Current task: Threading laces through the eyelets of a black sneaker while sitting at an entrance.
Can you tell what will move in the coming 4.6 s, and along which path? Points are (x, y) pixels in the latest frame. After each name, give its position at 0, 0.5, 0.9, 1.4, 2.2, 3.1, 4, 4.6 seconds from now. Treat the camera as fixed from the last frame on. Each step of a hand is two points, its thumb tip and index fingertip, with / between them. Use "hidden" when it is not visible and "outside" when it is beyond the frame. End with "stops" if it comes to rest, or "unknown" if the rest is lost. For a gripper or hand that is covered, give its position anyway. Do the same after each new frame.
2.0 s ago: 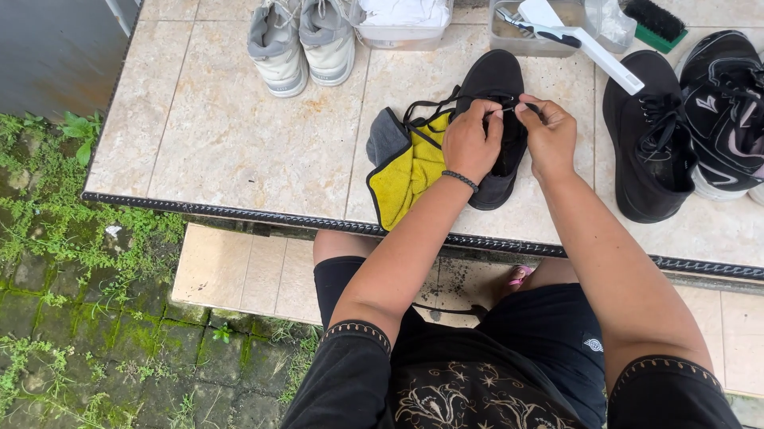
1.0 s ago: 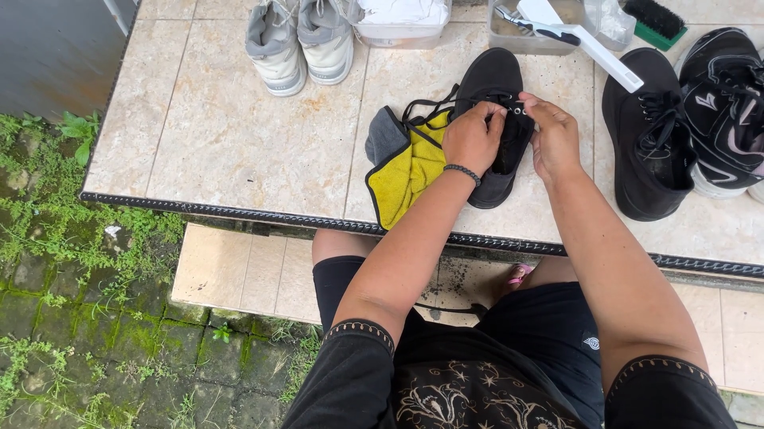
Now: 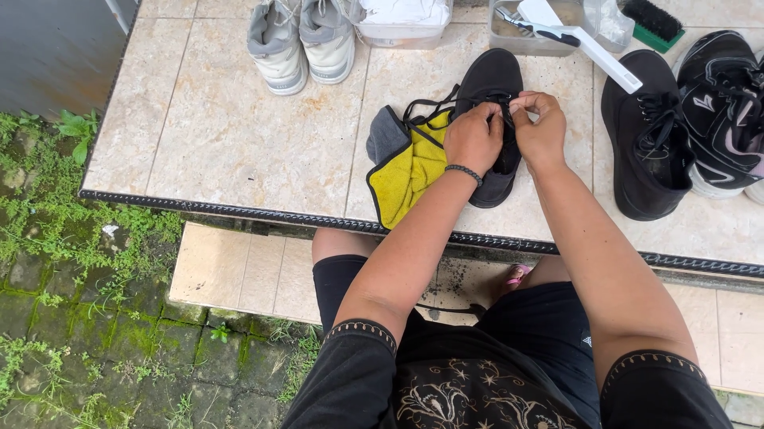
black shoelace: (506, 106) (506, 106) (510, 105) (512, 103) (510, 102) (538, 91) (536, 120) (524, 111)
right hand: (515, 106)/(513, 104) (521, 105)/(518, 104) (528, 103)/(524, 102) (539, 99)/(536, 96) (512, 102)/(518, 99) (587, 59)/(594, 69) (568, 84)/(581, 72) (530, 97)/(526, 99)

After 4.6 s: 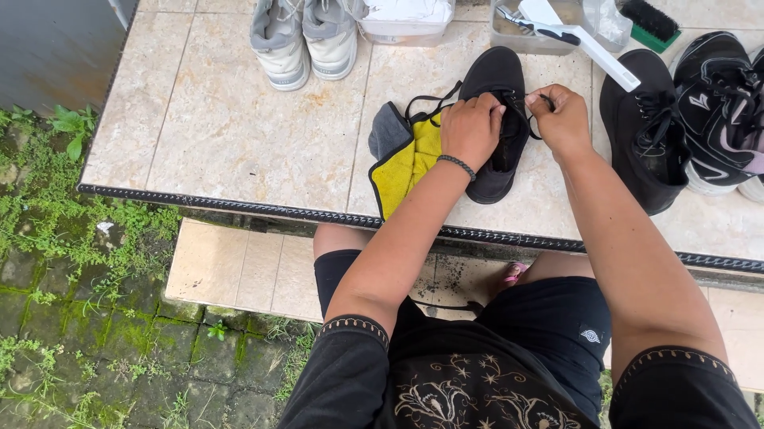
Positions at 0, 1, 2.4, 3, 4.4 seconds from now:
black shoelace: (526, 108) (519, 105) (511, 105) stops
left hand: (501, 107)/(494, 112) (491, 91)/(501, 84) (490, 126)/(479, 89) (485, 128)/(482, 98) (502, 106)/(499, 99)

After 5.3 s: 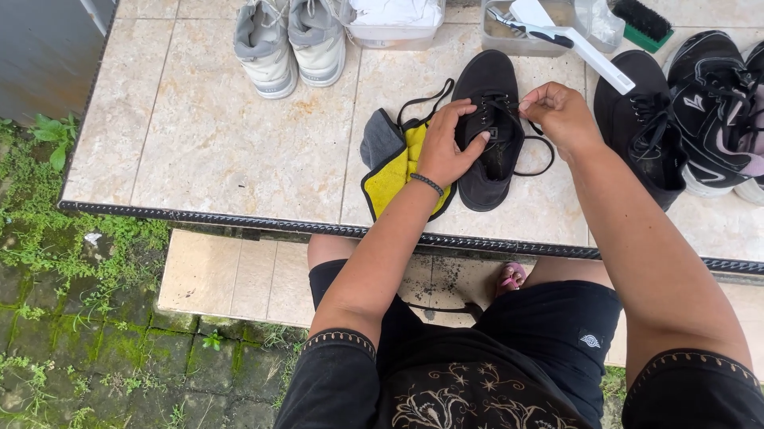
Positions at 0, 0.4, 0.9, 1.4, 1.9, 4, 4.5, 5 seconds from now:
black shoelace: (519, 118) (519, 116) (494, 134) (471, 150) (459, 162) hidden (495, 110) (521, 110)
left hand: (486, 134)/(476, 108) (488, 138)/(475, 108) (488, 137)/(474, 107) (491, 140)/(472, 112) (489, 142)/(483, 128) (489, 144)/(482, 110) (473, 124)/(468, 120) (470, 128)/(471, 122)
right hand: (524, 107)/(523, 104) (527, 96)/(529, 88) (501, 158)/(498, 150) (442, 184)/(440, 176) (423, 213)/(418, 195) unknown

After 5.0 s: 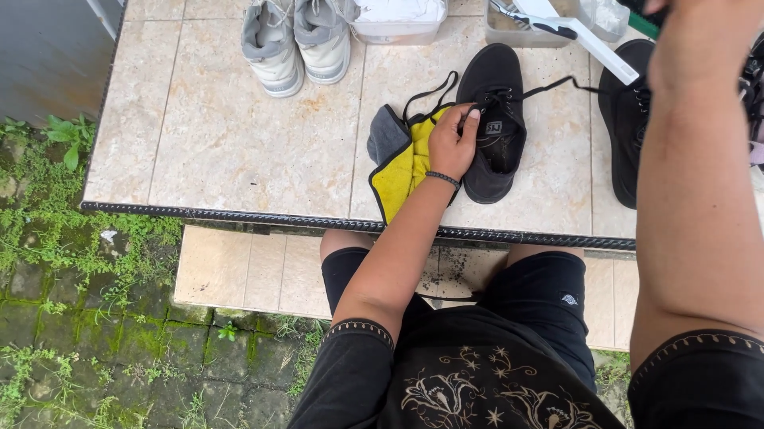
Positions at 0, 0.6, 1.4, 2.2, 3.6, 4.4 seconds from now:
black shoelace: (525, 94) (484, 109) (486, 108) (487, 107) (482, 97) (493, 101)
left hand: (475, 114)/(477, 108) (467, 106)/(473, 109) (476, 115)/(478, 126) (476, 108)/(481, 106) (479, 114)/(476, 97) (458, 101)/(468, 96)
right hand: outside (492, 117)/(492, 113) (494, 118)/(492, 113) (492, 116)/(492, 108) (471, 67)/(472, 65) (496, 126)/(539, 92)

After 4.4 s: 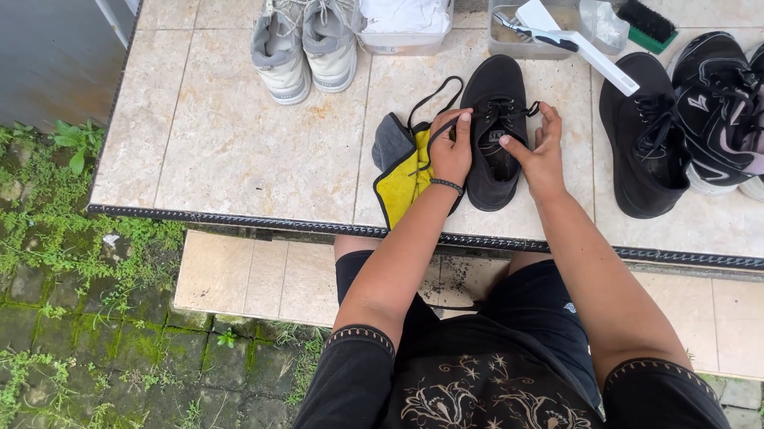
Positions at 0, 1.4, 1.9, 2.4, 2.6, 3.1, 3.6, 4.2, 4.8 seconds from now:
left hand: (462, 111)/(471, 106) (455, 128)/(444, 122) (478, 123)/(482, 120) (477, 120)/(481, 120) (477, 122)/(480, 121) (473, 121)/(478, 120) (480, 125)/(482, 119) (470, 120)/(473, 121) (453, 122)/(456, 123)
right hand: (499, 136)/(541, 103) (529, 122)/(529, 108) (532, 105)/(527, 107) (511, 111)/(512, 106) (513, 103)/(516, 110) (520, 106)/(518, 96) (523, 112)/(524, 103) stops

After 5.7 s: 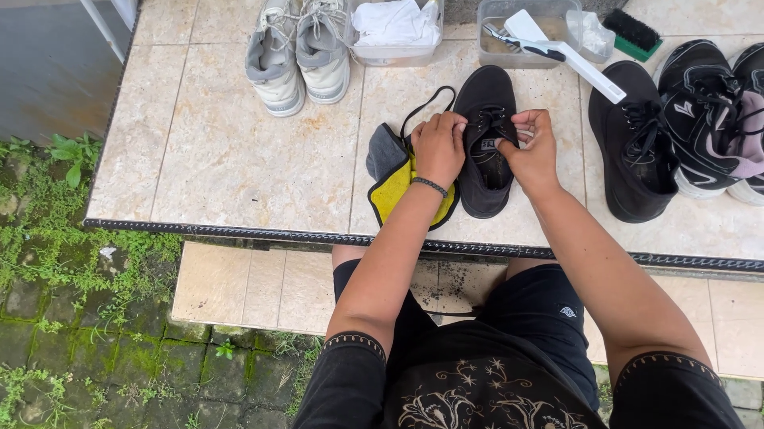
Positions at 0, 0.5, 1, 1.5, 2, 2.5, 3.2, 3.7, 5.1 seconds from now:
black shoelace: (487, 120) (487, 125) (483, 125) (458, 116) (457, 94) (446, 110) (433, 127) (442, 111) (445, 92)
left hand: (462, 123)/(462, 125) (464, 126)/(461, 124) (462, 146)/(462, 144) (463, 153)/(464, 150) (454, 140)/(459, 126) (446, 110)/(453, 110) (422, 123)/(423, 125) (446, 115)/(447, 113) (428, 87)/(426, 73)
right hand: (497, 141)/(517, 121) (501, 137)/(511, 131) (503, 122)/(504, 113) (477, 114)/(472, 116) (467, 99)/(472, 90) (457, 120)/(469, 110) (464, 106)/(461, 100) (453, 116)/(462, 101) (468, 122)/(470, 107)

